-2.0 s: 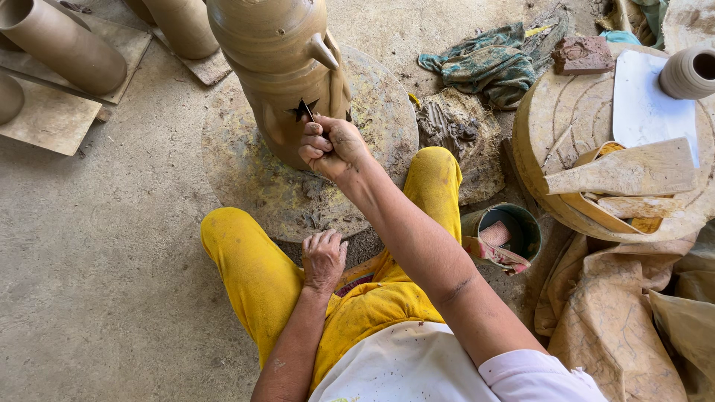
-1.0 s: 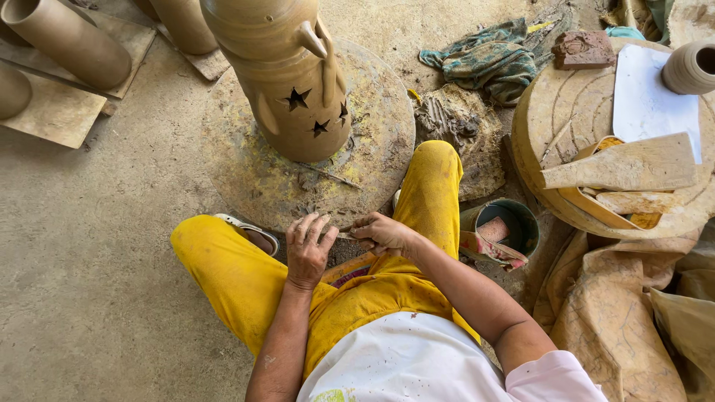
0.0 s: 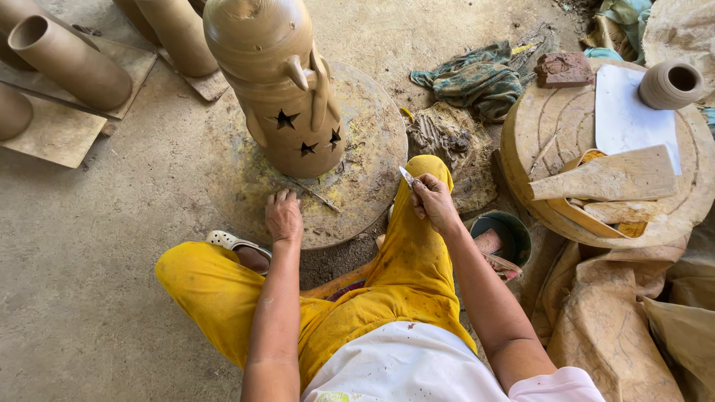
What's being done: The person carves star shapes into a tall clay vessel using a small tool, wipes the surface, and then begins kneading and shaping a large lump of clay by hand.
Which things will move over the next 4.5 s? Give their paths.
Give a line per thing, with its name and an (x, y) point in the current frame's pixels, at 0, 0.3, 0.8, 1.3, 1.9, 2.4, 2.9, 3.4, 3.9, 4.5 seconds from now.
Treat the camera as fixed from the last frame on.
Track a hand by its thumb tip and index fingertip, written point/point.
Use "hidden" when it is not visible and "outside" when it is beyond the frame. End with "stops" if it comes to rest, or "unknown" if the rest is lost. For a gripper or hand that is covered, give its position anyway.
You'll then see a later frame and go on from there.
tall clay vessel with star cutouts: (276, 87) (364, 126) stops
small carving knife: (408, 179) (408, 198) hidden hidden hidden hidden hidden hidden hidden hidden
left hand: (298, 202)/(292, 193) (302, 211)/(302, 210) (336, 258)/(321, 240) (335, 261)/(329, 250) (328, 272)/(314, 249) (330, 273)/(318, 249) (332, 276)/(318, 251) (333, 275)/(319, 250) (333, 275)/(320, 250) (373, 268)/(372, 253)
right hand: (415, 181)/(412, 188) (388, 207)/(394, 207) (373, 235)/(358, 246) (473, 227)/(466, 236) (442, 297)/(443, 308) (499, 264)/(493, 256) (506, 269)/(498, 256) (510, 262)/(501, 251) (627, 88)/(625, 75) (373, 282)/(360, 282)

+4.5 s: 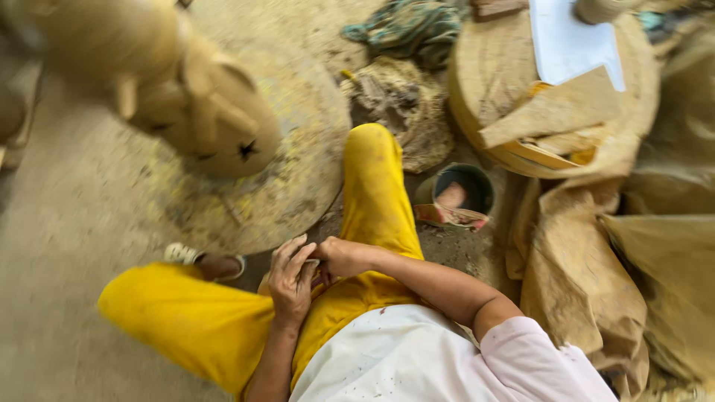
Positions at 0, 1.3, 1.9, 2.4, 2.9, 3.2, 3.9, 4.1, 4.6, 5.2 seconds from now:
tall clay vessel with star cutouts: (156, 84) (156, 84) (161, 96) (157, 97) (157, 97) (159, 94) (140, 112) stops
round paint-stained pottery wheel: (240, 151) (240, 151) (232, 175) (232, 173) stops
small carving knife: hidden (92, 354) (133, 378) stops
left hand: (314, 262)/(309, 248) (220, 240)/(192, 230) (196, 243)/(195, 241) (205, 240)/(203, 243) (214, 240)/(210, 250) (219, 238)/(200, 236) (225, 242)/(188, 242) (227, 242)/(189, 241) (225, 240)/(189, 238) (246, 241)/(235, 231)
right hand: (323, 273)/(311, 275) (272, 229)/(242, 213) (291, 225)/(272, 208) (279, 217)/(279, 218) (290, 217)/(284, 210) (288, 212)/(285, 207) outside (120, 9)/outside outside (299, 223)/(281, 202)

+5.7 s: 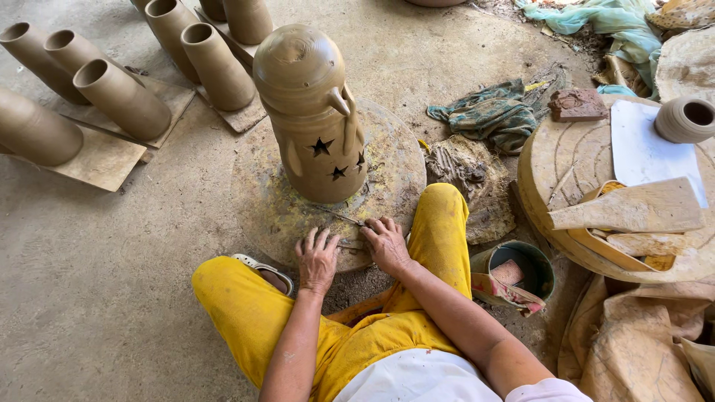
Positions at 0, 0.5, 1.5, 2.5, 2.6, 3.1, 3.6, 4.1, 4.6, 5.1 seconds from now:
large lump of clay: hidden hidden hidden hidden hidden hidden (440, 206) (466, 182) (363, 273) (359, 266)
left hand: (338, 249)/(338, 236) (328, 240)/(327, 239) (347, 263)/(335, 243) (353, 276)/(334, 256) (352, 281)/(334, 262) (352, 279)/(337, 264) (359, 266)/(342, 249) (360, 260)/(340, 243) (376, 291)/(349, 244) (340, 264)/(350, 253)
right hand: (369, 243)/(363, 227) (376, 253)/(361, 234) (470, 233)/(470, 221) (455, 213)/(437, 193) (455, 209)/(436, 189) (449, 191)/(442, 182) (437, 199)/(441, 203) (458, 186)/(462, 170) (382, 264)/(368, 262) (398, 254)/(388, 244)

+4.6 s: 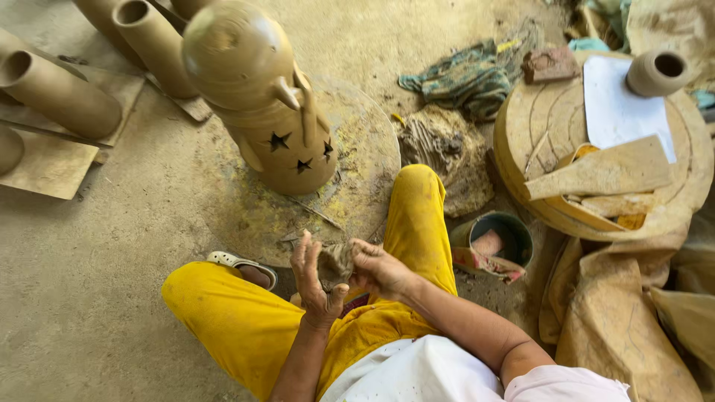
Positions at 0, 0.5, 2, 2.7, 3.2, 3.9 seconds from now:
large lump of clay: (334, 266) (327, 262) (357, 255) (350, 259) (264, 257) (342, 239)
left hand: (345, 286)/(316, 240) (306, 263)/(319, 249) (364, 265)/(356, 246) (331, 257)/(349, 233) (227, 269)/(256, 246) (347, 254)/(322, 222)
right hand: (354, 253)/(342, 252) (365, 247)/(355, 236) (366, 240)/(369, 237) (363, 231)/(365, 185) (348, 213)/(371, 196) (351, 228)/(344, 222)

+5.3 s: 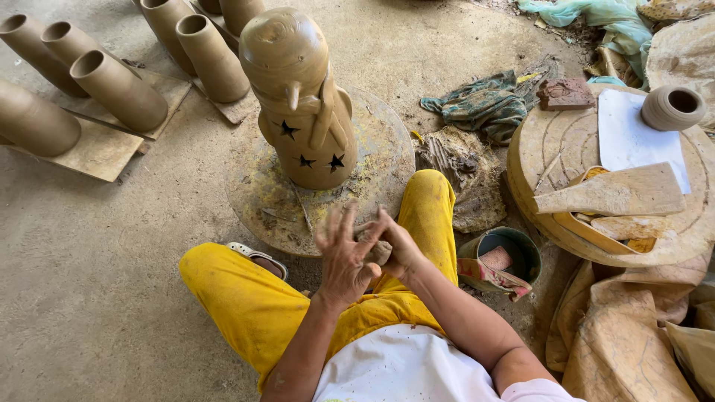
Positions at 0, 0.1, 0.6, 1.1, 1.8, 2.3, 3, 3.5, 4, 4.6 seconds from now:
large lump of clay: (378, 251) (371, 237) (354, 242) (350, 249) (369, 249) (371, 249) (375, 243) (344, 245) (335, 240) (336, 240)
left hand: (371, 268)/(373, 219) (367, 258)/(352, 206) (336, 243)/(333, 204) (327, 245)/(355, 211) (326, 172)/(251, 134) (337, 156)/(266, 118) (335, 169)/(271, 150) (333, 228)/(351, 228) (332, 231)/(342, 225) (338, 249)/(317, 215)
right hand: (384, 207)/(363, 224) (386, 204)/(372, 218) (370, 229)/(366, 211) (341, 247)/(355, 195) (373, 218)/(354, 227) (374, 219)/(359, 225) (382, 211)/(364, 212) (358, 241)/(367, 190) (345, 253)/(354, 200) (348, 265)/(347, 227)

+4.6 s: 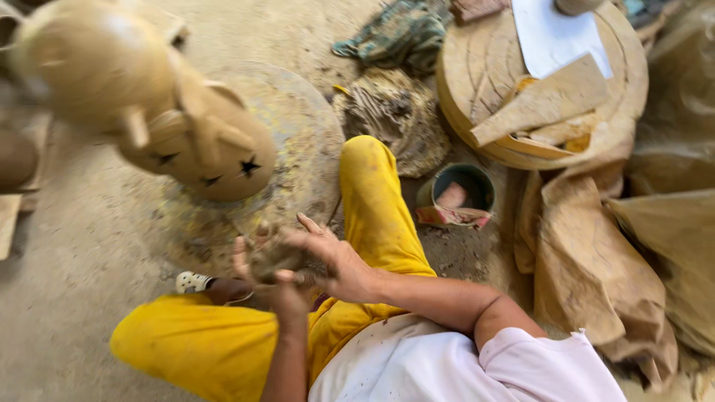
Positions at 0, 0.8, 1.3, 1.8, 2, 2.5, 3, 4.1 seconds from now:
large lump of clay: (279, 259) (311, 220) (322, 221) (321, 226) (321, 225) (298, 243) (319, 220) (318, 232)
handful of wet clay: hidden hidden (376, 130) (399, 114) (404, 95) (489, 116) hidden hidden
left hand: (281, 276)/(249, 232) (303, 206)/(314, 201) (312, 206)/(328, 209) (294, 213)/(324, 207) (295, 210)/(320, 203) (259, 240)/(271, 205) (306, 237)/(277, 192) (335, 248)/(308, 213)
right hand: (302, 280)/(289, 239) (362, 130)/(349, 107) (376, 140)/(366, 124) (390, 125)/(403, 111) (397, 100)/(397, 87) (384, 199)/(383, 161) (341, 201)/(316, 197) (327, 234)/(319, 212)

